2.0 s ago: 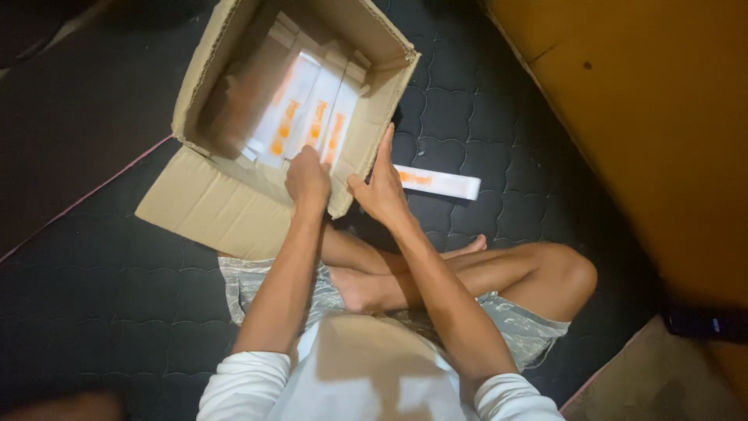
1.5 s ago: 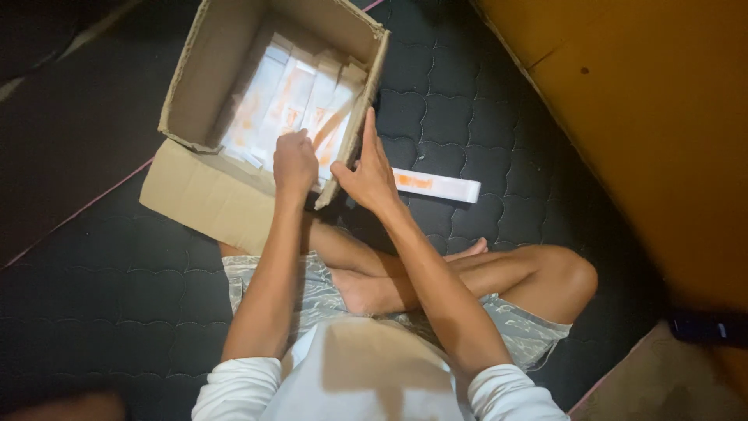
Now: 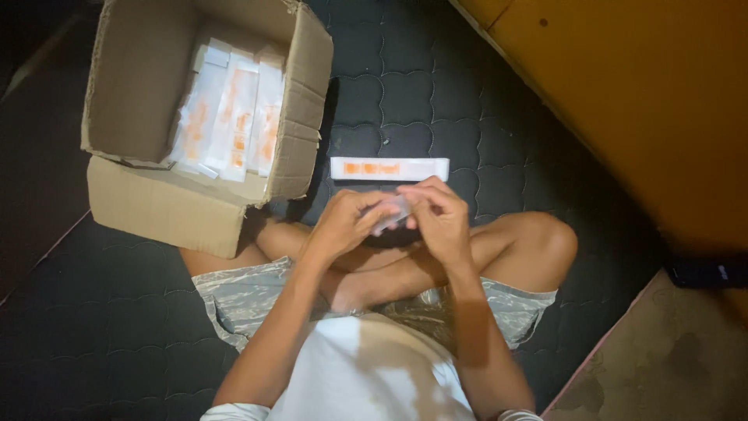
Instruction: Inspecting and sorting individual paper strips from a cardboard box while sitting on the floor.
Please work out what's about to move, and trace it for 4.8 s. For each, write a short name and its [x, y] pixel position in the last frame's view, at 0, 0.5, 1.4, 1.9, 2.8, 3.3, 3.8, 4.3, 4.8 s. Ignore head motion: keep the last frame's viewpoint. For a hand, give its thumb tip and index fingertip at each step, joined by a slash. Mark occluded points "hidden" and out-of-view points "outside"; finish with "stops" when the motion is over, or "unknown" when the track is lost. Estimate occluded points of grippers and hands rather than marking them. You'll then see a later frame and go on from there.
white strip with orange print: [386, 213] [383, 195] [393, 195] [378, 207] [386, 192] [379, 188] [387, 219] [356, 205] [344, 197]
left hand: [399, 210]/[409, 205] [332, 200]/[337, 194] [330, 195]/[337, 191] [315, 201]/[320, 193] [318, 179]/[331, 188] [309, 167]/[307, 173] [363, 198]/[358, 201] [344, 175]/[345, 187] [280, 150]/[288, 166]
right hand: [410, 194]/[400, 190] [447, 185]/[444, 174] [364, 192]/[355, 174] [423, 204]/[411, 190] [440, 198]/[431, 183] [425, 200]/[422, 182] [372, 181]/[365, 186] [358, 180]/[350, 192] [401, 216]/[396, 227]

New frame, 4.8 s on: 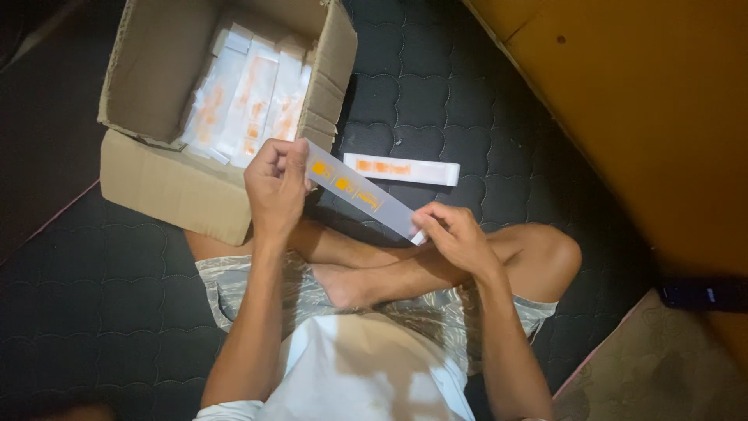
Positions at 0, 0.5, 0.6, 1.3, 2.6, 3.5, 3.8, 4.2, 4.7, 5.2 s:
white strip with orange print: [362, 193] [363, 184] [377, 207] [401, 208] [401, 194] [398, 219] [399, 217] [360, 192] [323, 231] [404, 206]
left hand: [303, 141]/[309, 157] [348, 150]/[365, 167] [383, 166]/[389, 182] [382, 218]/[384, 204] [346, 201]/[348, 190] [394, 206]/[398, 199] [395, 211]/[388, 200] [325, 148]/[338, 147] [354, 178]/[348, 142] [361, 214]/[364, 200]
right hand: [416, 216]/[410, 226] [401, 220]/[396, 212] [420, 193]/[411, 186] [456, 185]/[449, 185] [472, 179]/[464, 173] [387, 220]/[381, 206] [386, 219]/[381, 210] [382, 229]/[376, 227] [400, 219]/[397, 194] [464, 196]/[463, 193]

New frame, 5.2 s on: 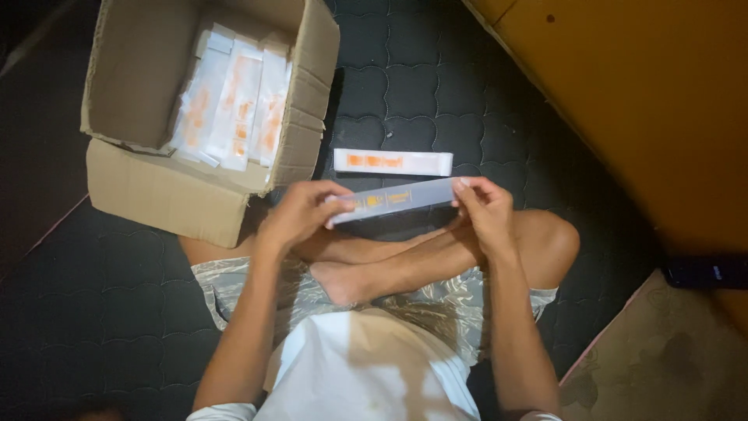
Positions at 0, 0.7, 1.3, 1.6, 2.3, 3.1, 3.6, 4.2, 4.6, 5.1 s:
open cardboard box: [205, 91] [205, 91] [205, 91] [205, 91] [205, 91] [229, 100] [206, 96] stops
white strip with orange print: [394, 200] [399, 163] [395, 164] [394, 164] [390, 164] stops
white strip with orange print: hidden hidden hidden hidden hidden [280, 114] [267, 90] [390, 166] [395, 179] [389, 198]
left hand: [351, 210]/[353, 196] [360, 172]/[351, 152] [365, 158]/[368, 158] [363, 156]/[367, 158] [361, 136]/[360, 111] [284, 153]/[262, 140] [259, 123]/[264, 125] [331, 189]/[351, 180] [333, 206]/[337, 153] [405, 197]/[410, 198]
right hand: [456, 186]/[455, 183] [448, 167]/[457, 163] [422, 180]/[420, 157] [421, 181]/[419, 160] [406, 182]/[404, 134] [313, 164]/[343, 107] [291, 148]/[322, 93] [422, 150]/[415, 128] [455, 163]/[455, 154] [421, 180]/[411, 181]

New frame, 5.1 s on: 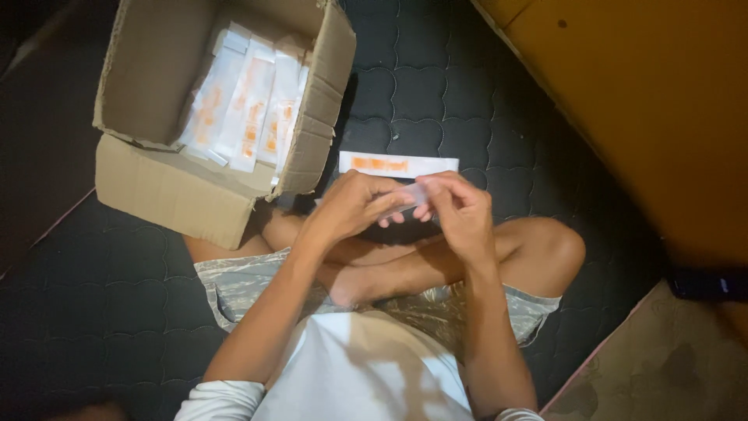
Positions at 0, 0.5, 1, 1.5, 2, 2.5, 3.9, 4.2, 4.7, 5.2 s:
white strip with orange print: [395, 199] [400, 178] [429, 162] [417, 178] [390, 173] [367, 164] [390, 209] [404, 196] [401, 188] [389, 208]
left hand: [412, 198]/[416, 199] [339, 169]/[344, 161] [352, 164]/[357, 160] [344, 176]/[351, 171] [308, 144]/[300, 112] [381, 164]/[394, 159] [394, 209]/[398, 223] [385, 216]/[385, 231] [362, 182]/[377, 163] [409, 197]/[413, 197]
right hand: [429, 182]/[418, 182] [472, 178]/[469, 166] [465, 181]/[469, 172] [449, 175]/[436, 159] [443, 198]/[441, 186] [416, 206]/[415, 195] [443, 161]/[435, 167] [460, 143]/[451, 149] [444, 181]/[461, 135] [436, 182]/[433, 175]

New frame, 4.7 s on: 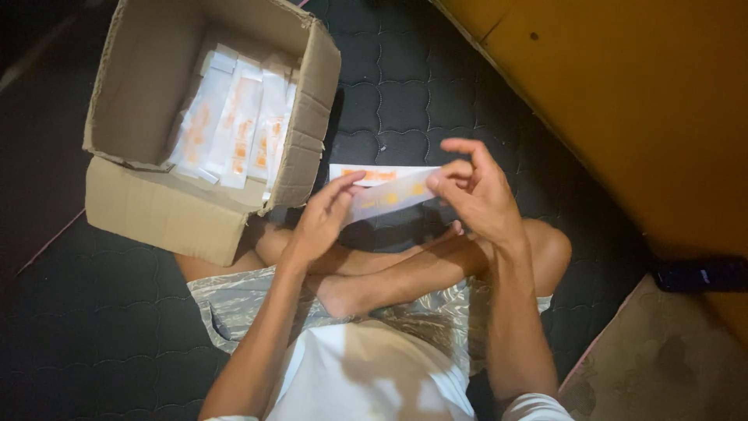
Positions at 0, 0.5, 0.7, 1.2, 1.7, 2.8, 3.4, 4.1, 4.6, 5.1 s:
white strip with orange print: [388, 196] [377, 217] [386, 207] [395, 189] [407, 196] [352, 181] [344, 184] [364, 204] [371, 194] [397, 194]
left hand: [350, 193]/[364, 174] [396, 205]/[400, 205] [367, 216]/[370, 213] [335, 187]/[341, 184] [348, 190]/[356, 188] [376, 189]/[387, 174] [322, 152]/[345, 134] [385, 197]/[389, 194] [392, 196]/[392, 171] [353, 204]/[355, 198]
right hand: [429, 188]/[442, 143] [422, 189]/[418, 183] [447, 181]/[448, 174] [471, 176]/[468, 170] [401, 185]/[389, 171] [422, 199]/[414, 188] [372, 236]/[367, 235] [408, 185]/[403, 166] [400, 188]/[400, 158] [450, 178]/[477, 144]

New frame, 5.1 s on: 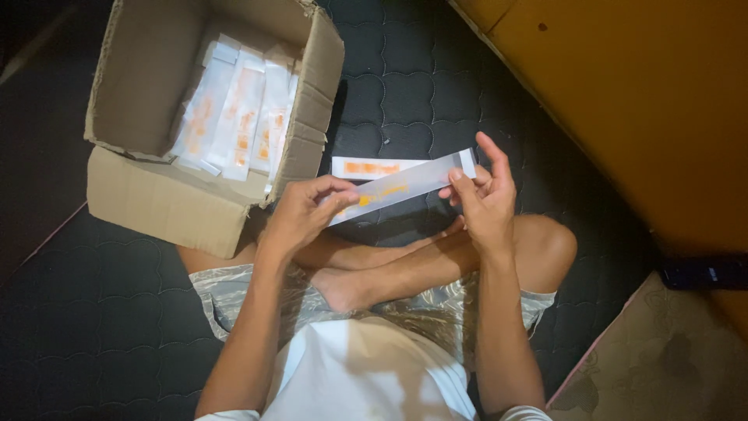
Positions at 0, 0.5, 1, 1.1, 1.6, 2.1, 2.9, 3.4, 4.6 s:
white strip with orange print: [400, 187] [409, 193] [404, 185] [405, 180] [404, 176] [409, 177] [406, 216] [371, 186] [397, 204]
left hand: [355, 197]/[357, 190] [368, 200]/[371, 195] [329, 198]/[341, 190] [331, 187]/[335, 181] [329, 184]/[335, 172] [329, 187]/[327, 160] [387, 183]/[400, 178] [359, 126]/[367, 124] [342, 220]/[347, 216]
right hand: [454, 171]/[481, 136] [395, 187]/[383, 179] [466, 165]/[461, 159] [467, 167]/[461, 161] [487, 180]/[467, 176] [479, 173]/[494, 154] [408, 189]/[403, 194] [382, 208]/[377, 215] [468, 179]/[460, 187]

